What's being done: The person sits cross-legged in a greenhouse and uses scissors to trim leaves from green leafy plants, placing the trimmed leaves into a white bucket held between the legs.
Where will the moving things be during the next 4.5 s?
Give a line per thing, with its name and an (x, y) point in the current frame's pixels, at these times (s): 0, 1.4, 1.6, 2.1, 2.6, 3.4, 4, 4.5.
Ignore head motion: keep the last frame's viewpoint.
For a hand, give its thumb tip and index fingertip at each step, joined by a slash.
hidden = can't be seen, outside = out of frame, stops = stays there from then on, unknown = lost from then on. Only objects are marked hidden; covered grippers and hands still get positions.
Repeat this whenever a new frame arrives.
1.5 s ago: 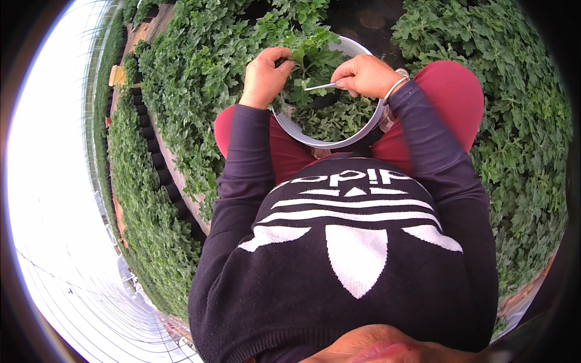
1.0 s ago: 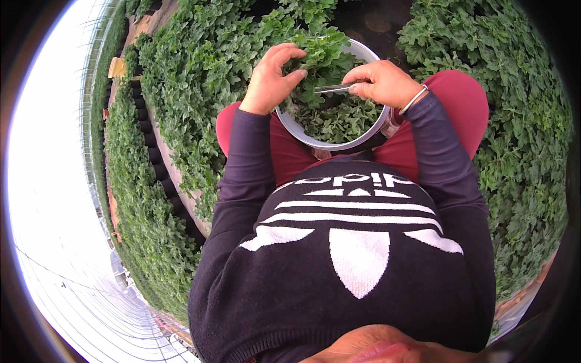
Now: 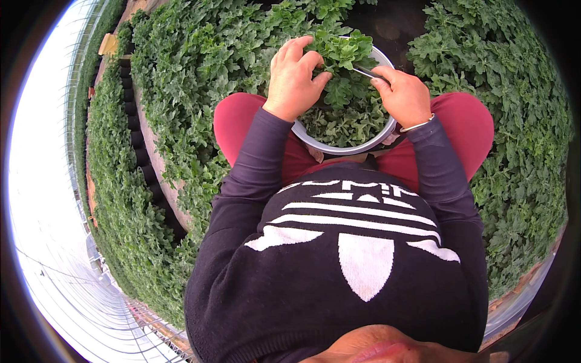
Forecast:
metal tweezer-style snips: (367, 73) (373, 82) (366, 80) (381, 98) (358, 79) (359, 79) (358, 81) (384, 80)
left hand: (325, 73)/(318, 64) (328, 75)/(322, 68) (328, 75)/(323, 68) (326, 75)/(324, 66) (328, 77)/(326, 69) (331, 78)/(326, 68) (329, 78)/(327, 70) (329, 80)/(326, 75)
right hand: (374, 80)/(374, 73) (375, 88)/(376, 82) (372, 87)/(369, 88) (392, 106)/(391, 95) (369, 92)/(369, 80) (369, 89)/(369, 80) (368, 92)/(364, 86) (400, 89)/(396, 78)

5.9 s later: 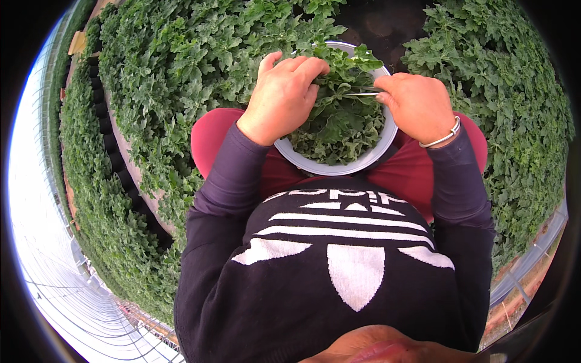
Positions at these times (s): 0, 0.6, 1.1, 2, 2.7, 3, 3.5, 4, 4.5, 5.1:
metal tweezer-style snips: (365, 92) (362, 88) (360, 89) (365, 99) (363, 93) (389, 131) (379, 88) (378, 75) (369, 76) (362, 76)
left hand: (311, 84)/(323, 70) (311, 81)/(330, 73) (311, 80)/(327, 71) (311, 83)/(326, 75) (308, 83)/(324, 73) (305, 85)/(318, 78) (301, 69)/(313, 61) (333, 64)/(345, 56) (324, 69)/(342, 64) (320, 75)/(333, 73)
right hand: (381, 96)/(383, 89) (372, 91)/(370, 85) (371, 92)/(367, 82) (371, 102)/(366, 104) (374, 95)/(367, 97) (400, 124)/(390, 119) (397, 96)/(391, 88) (396, 87)/(393, 78) (384, 83)/(385, 81) (376, 84)/(377, 79)

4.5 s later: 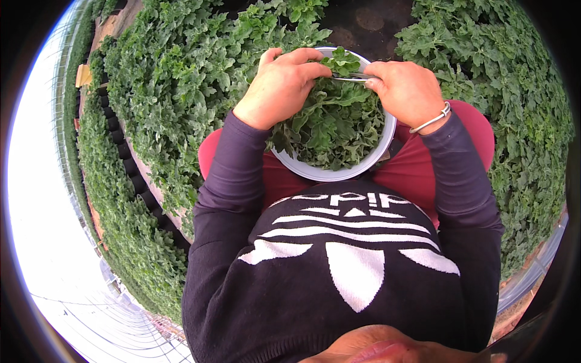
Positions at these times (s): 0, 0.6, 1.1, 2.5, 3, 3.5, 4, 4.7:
metal tweezer-style snips: (354, 77) (346, 78) (345, 80) (365, 80) (360, 74) (359, 77) (372, 113) (360, 70)
left hand: (308, 79)/(324, 70) (305, 85)/(317, 81) (306, 89)/(317, 86) (309, 90)/(317, 79) unknown
right hand: (370, 81)/(372, 79) (361, 84)/(363, 78) (361, 84)/(359, 81) (381, 83)/(378, 77) (375, 78)/(374, 73) (372, 82)/(370, 76) (388, 106)/(381, 99) (378, 66)/(372, 63)

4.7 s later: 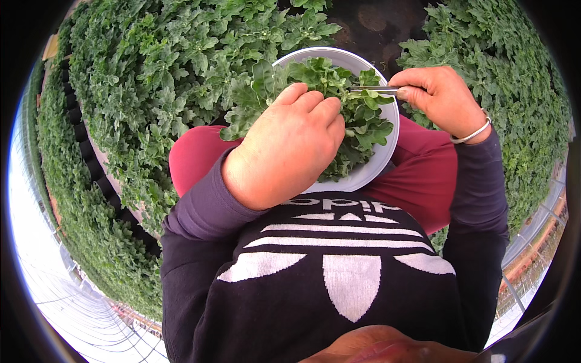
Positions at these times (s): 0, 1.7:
metal tweezer-style snips: (379, 90) (399, 95)
left hand: (322, 148)/(334, 123) (321, 133)/(336, 102)
right hand: (402, 92)/(394, 85) (419, 99)/(415, 93)

